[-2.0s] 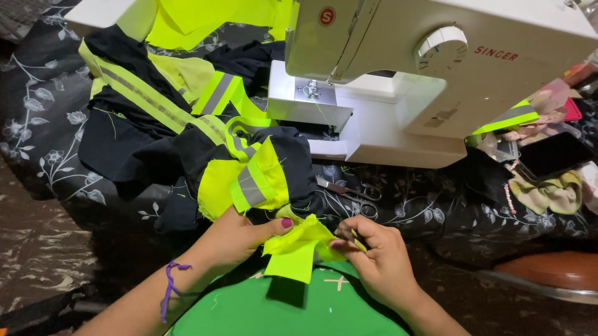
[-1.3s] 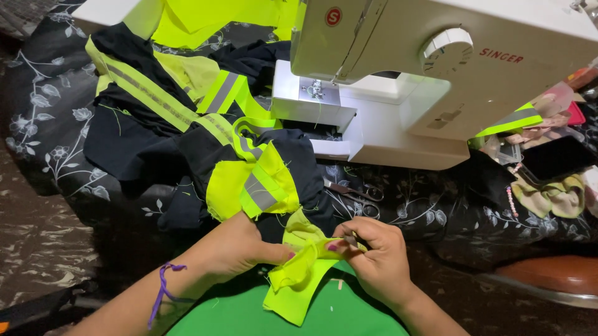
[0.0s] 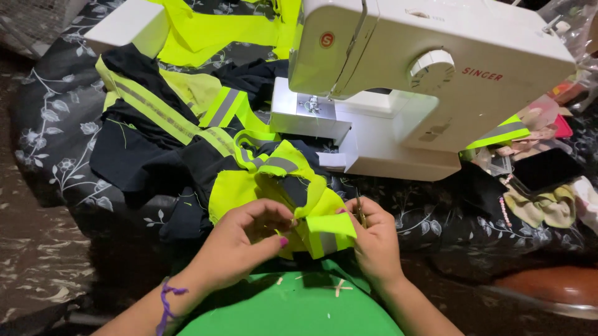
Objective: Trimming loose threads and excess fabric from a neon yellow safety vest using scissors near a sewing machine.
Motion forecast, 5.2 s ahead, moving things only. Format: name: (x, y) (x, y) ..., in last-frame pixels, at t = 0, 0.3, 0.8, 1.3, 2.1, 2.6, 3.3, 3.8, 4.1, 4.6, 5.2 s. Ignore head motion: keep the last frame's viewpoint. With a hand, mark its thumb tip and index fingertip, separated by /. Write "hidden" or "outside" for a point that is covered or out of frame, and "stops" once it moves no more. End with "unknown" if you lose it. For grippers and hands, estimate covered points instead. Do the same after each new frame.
neon yellow and navy safety vest: (220, 166) (219, 165) (215, 165) (215, 168) (223, 149) (223, 154) (220, 150) (218, 151) (217, 153) stops
small metal thread snips: (361, 214) (354, 211) (345, 237) (342, 245) (341, 253) (341, 258) (354, 250) (354, 229) (353, 216) (355, 192) (411, 221)
left hand: (287, 240)/(294, 223) (315, 235)/(295, 203) (310, 236)/(288, 224) (305, 225)/(307, 211) (270, 222)/(269, 177) (313, 229)/(307, 226) (293, 212)/(295, 209) (288, 191)/(301, 193) (278, 185)/(281, 186) (291, 195)/(297, 187) (339, 167)/(327, 160)
right hand: (341, 212)/(339, 219) (337, 211)/(337, 220) (321, 237)/(330, 238) (318, 238)/(329, 244) (322, 243)/(326, 241) (325, 250)/(328, 244) (325, 244)/(338, 239) (331, 230)/(335, 236) (335, 216)/(336, 223) (340, 199)/(338, 206) (382, 202)/(397, 220)

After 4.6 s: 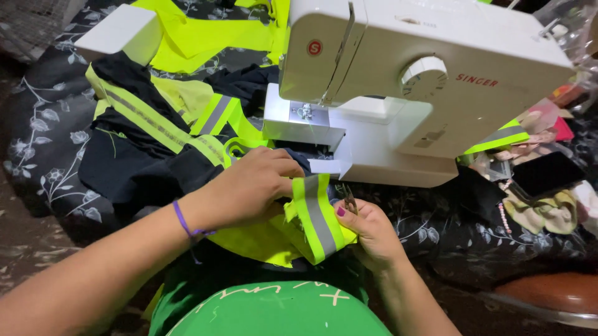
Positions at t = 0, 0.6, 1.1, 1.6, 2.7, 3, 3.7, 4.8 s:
neon yellow and navy safety vest: (206, 168) (209, 166) (208, 164) (216, 168) (218, 168) (217, 168) (217, 169) (204, 179)
small metal thread snips: (349, 200) (404, 233) (400, 213) (406, 210) (400, 224) (398, 222) (379, 220) (346, 304)
left hand: (283, 204)/(290, 196) (332, 176)/(320, 168) (339, 188)/(322, 189) (323, 186)/(292, 195) (332, 212)/(327, 212) (329, 213)/(325, 214) (301, 226)/(303, 236) (285, 323)/(302, 323)
right hand: (334, 207)/(332, 214) (373, 213)/(390, 231) (366, 219)/(394, 227) (368, 219)/(393, 225) (362, 223)/(390, 235) (360, 221)/(389, 233) (344, 234)/(372, 229) (317, 296)/(337, 295)

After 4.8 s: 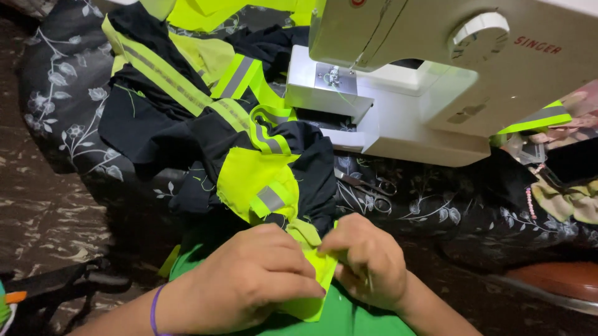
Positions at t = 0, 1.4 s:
small metal thread snips: (366, 275) (364, 190)
left hand: (306, 289)/(321, 291) (277, 236)/(288, 197)
right hand: (337, 266)/(357, 266) (325, 206)/(353, 205)

